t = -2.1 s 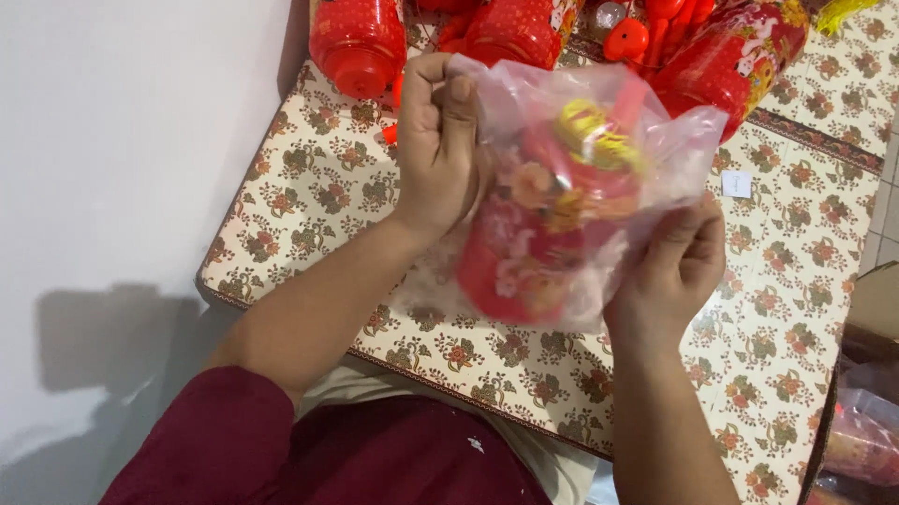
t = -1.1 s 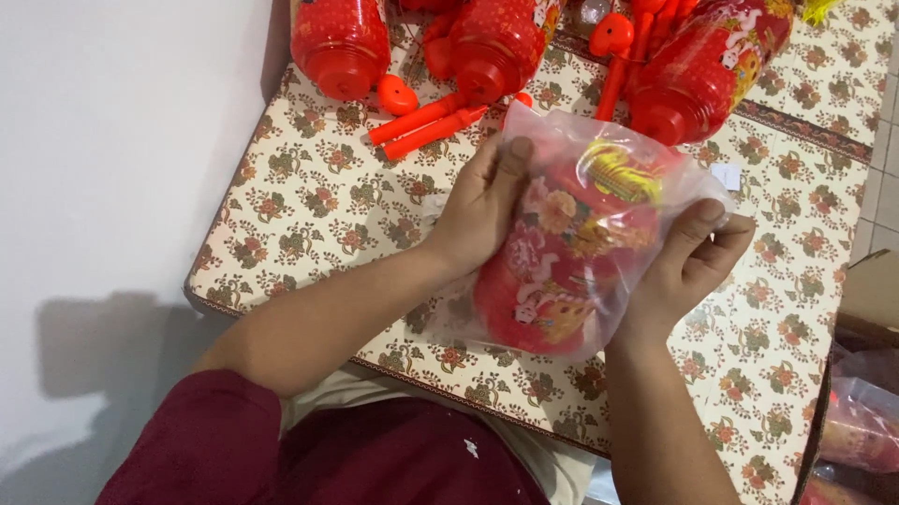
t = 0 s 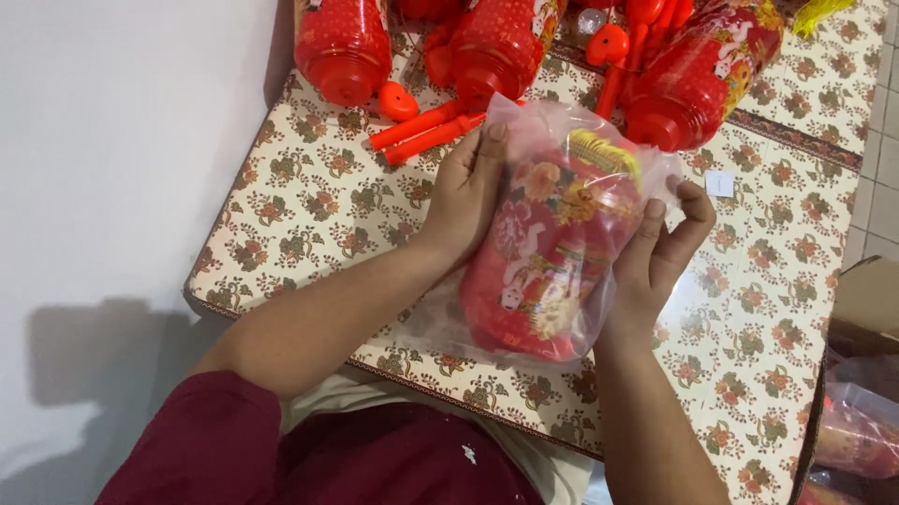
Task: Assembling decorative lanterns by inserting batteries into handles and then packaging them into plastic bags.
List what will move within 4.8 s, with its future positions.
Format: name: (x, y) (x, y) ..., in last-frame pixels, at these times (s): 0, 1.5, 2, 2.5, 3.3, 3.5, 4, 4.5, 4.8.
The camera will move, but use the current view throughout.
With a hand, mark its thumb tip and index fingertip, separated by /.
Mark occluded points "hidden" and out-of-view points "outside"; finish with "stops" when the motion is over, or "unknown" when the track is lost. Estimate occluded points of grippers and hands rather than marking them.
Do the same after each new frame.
red lantern in clear plastic bag: (551, 236) (564, 209) (576, 251) (605, 266) (579, 213) (574, 216) (571, 236) stops
left hand: (501, 133)/(517, 169) (505, 133)/(519, 160) (508, 139)/(510, 199) (600, 216)/(587, 163) (554, 175)/(530, 146) (537, 166)/(530, 157) (497, 177)/(504, 222) (493, 178)/(494, 225) (493, 179)/(490, 223)
right hand: (666, 209)/(676, 191) (676, 208)/(734, 175) (631, 268)/(687, 140) (676, 259)/(673, 146) (635, 203)/(657, 170) (669, 203)/(659, 189) (664, 226)/(659, 220) (649, 234)/(645, 209) (650, 231)/(645, 209)

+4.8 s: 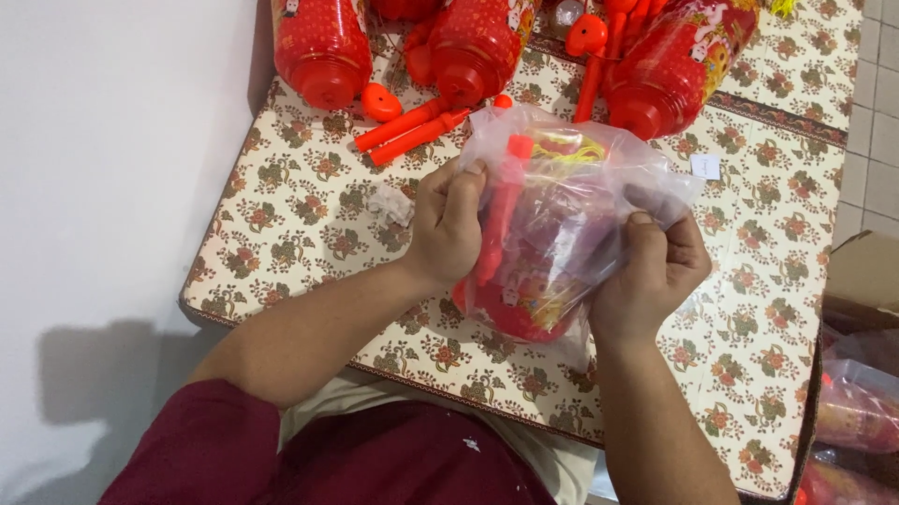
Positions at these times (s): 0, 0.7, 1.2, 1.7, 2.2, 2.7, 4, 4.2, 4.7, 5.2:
red lantern in clear plastic bag: (553, 231) (641, 300) outside outside (898, 415) (876, 416) (831, 384) (847, 421) outside outside
blue and silver battery: hidden hidden (639, 235) (639, 235) (639, 235) (639, 235) (639, 235) (639, 235) (593, 211) (552, 189)
black and orange battery: hidden hidden (689, 263) (689, 263) (689, 263) (689, 263) (689, 263) (689, 263) (689, 263) (572, 219)
left hand: (477, 174)/(477, 218) (560, 250)/(569, 285) outside outside outside (898, 399)/(891, 357) (812, 383)/(808, 387) (844, 389)/(880, 390) (567, 239)/(588, 230) (503, 209)/(531, 211)
right hand: (634, 217)/(629, 195) (648, 316)/(717, 252) outside outside/(897, 394) (886, 487)/(869, 465) (895, 466)/(866, 458) (809, 453)/(804, 412) (859, 436)/(859, 408) (679, 287)/(681, 261) (559, 245)/(567, 216)

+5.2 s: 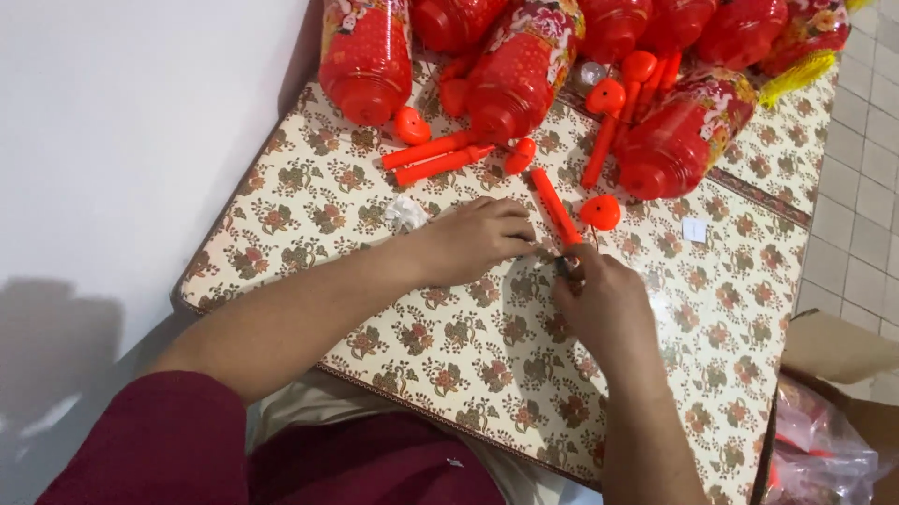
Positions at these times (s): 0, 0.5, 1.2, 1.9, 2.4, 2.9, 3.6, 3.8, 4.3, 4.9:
red printed lantern with yellow tassel: (685, 133) (685, 133) (685, 133) (685, 133) (685, 133) (685, 133) (754, 154) (749, 153) (713, 183) (656, 256)
orange-red lantern handle stick: (556, 208) (556, 208) (556, 208) (556, 208) (556, 208) (570, 218) (580, 232) (579, 247) (546, 322) (460, 346)
blue and silver battery: (552, 237) (519, 215) (515, 193) stops
black and orange battery: (569, 267) (543, 242) (532, 199) (533, 196) (528, 219) (523, 245) stops
left hand: (504, 250)/(530, 253) (517, 222)/(529, 212) (513, 209)/(530, 179) (516, 212)/(528, 173) (556, 252)/(574, 250) (571, 271)/(602, 260) (597, 271)/(611, 275) (596, 277)/(618, 284) (547, 322)/(564, 326) (441, 348)/(455, 359)
right hand: (555, 287)/(563, 260) (534, 246)/(538, 233) (522, 210)/(526, 199) (528, 212)/(532, 202) (599, 237)/(610, 206) (608, 244)/(613, 239) (625, 255)/(623, 249) (625, 255)/(626, 240) (630, 257)/(625, 259) (651, 272)/(646, 241)

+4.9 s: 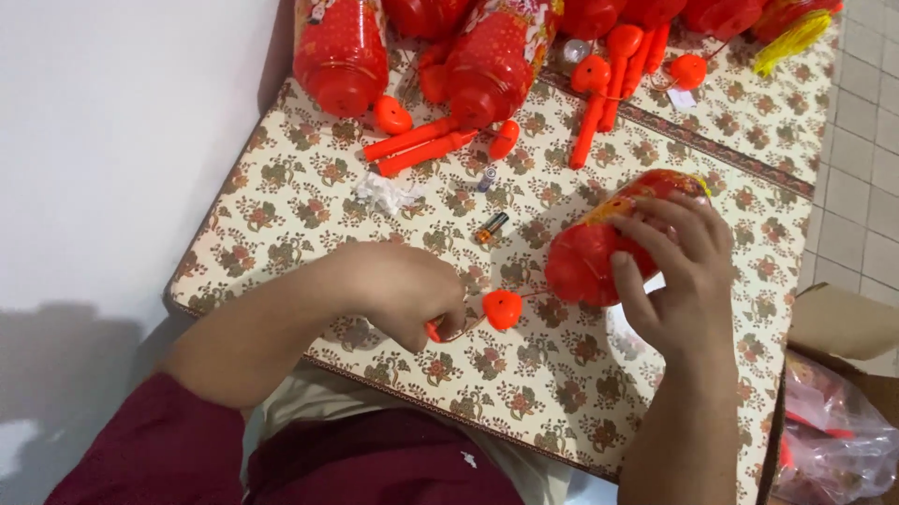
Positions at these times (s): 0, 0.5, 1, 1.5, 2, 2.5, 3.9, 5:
red printed lantern with yellow tassel: (628, 238) (609, 315) (600, 318) (598, 320) (599, 319) (600, 319) (600, 316) (530, 312)
orange-red lantern handle stick: (421, 325) (363, 263) (405, 274) (405, 274) (405, 274) (405, 274) (391, 320) (451, 455)
black and orange battery: (492, 226) (492, 226) (508, 237) (518, 217) (528, 198) hidden (511, 189) (511, 189)
left hand: (410, 332)/(425, 344) (384, 279)/(393, 281) (479, 255)/(481, 252) (467, 252)/(519, 245) (534, 212)/(540, 193) (494, 189)/(527, 182) (417, 294)/(410, 296) (430, 401)/(446, 393)
right hand: (623, 255)/(619, 224) (594, 298)/(616, 270) (587, 301)/(607, 270) (586, 302)/(605, 272) (588, 301)/(606, 271) (588, 300)/(606, 271) (566, 371)/(601, 265) (527, 361)/(545, 270)

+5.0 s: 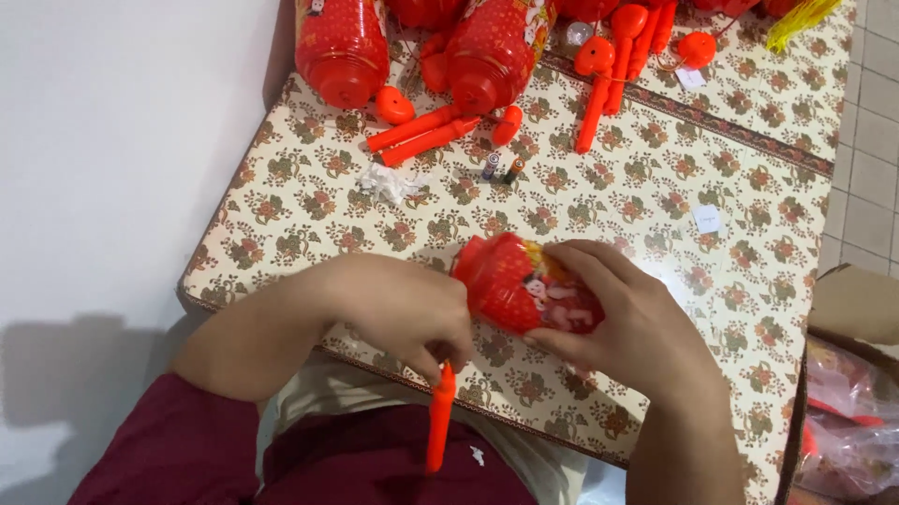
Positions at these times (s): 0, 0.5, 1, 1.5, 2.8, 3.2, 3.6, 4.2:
red printed lantern with yellow tassel: (528, 286) (495, 311) (465, 302) (381, 281) (356, 163) stops
orange-red lantern handle stick: (441, 417) (453, 467) (462, 491) (512, 340) (600, 279) (586, 257) (576, 255) (575, 245)
left hand: (435, 383)/(451, 375) (458, 423)/(462, 410) (463, 454)/(462, 428) (490, 308)/(481, 317) (567, 314)/(586, 256) (543, 289)/(548, 258) (546, 277)/(543, 255) (540, 265)/(537, 242)
right hand: (532, 342)/(548, 249) (538, 318)/(532, 255) (508, 287)/(530, 235) (559, 270)/(509, 288) (553, 283)/(544, 293) (557, 267)/(536, 275) (554, 270)/(535, 268) (557, 264)/(546, 259)

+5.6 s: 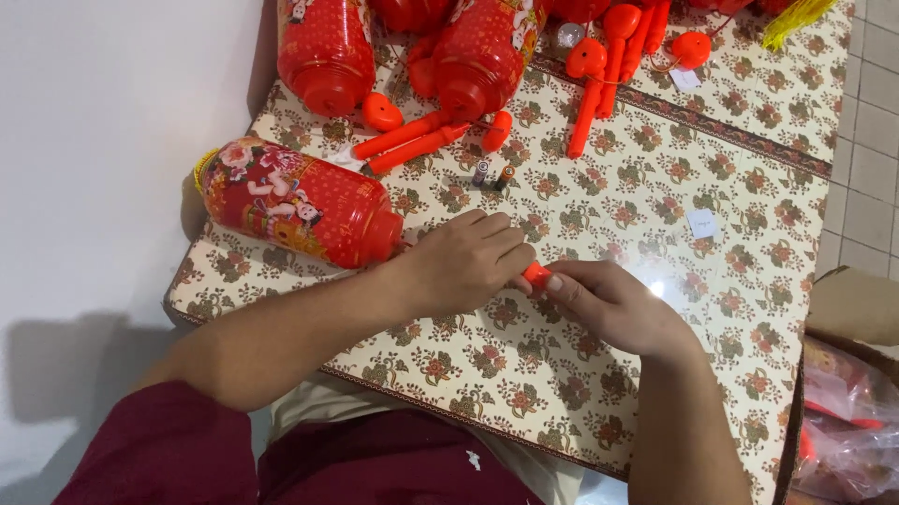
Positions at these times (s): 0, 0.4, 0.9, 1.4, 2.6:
orange-red lantern handle stick: (548, 281) (553, 267) (560, 260) (565, 258) (568, 261)
left hand: (538, 289)/(517, 259) (529, 266)/(515, 259) (527, 262)/(539, 233) (523, 259)/(538, 228) (508, 241)/(518, 237)
right hand: (551, 271)/(527, 298) (548, 274)/(535, 249) (569, 264)/(555, 246) (593, 284)/(590, 263) (627, 261)/(610, 313)

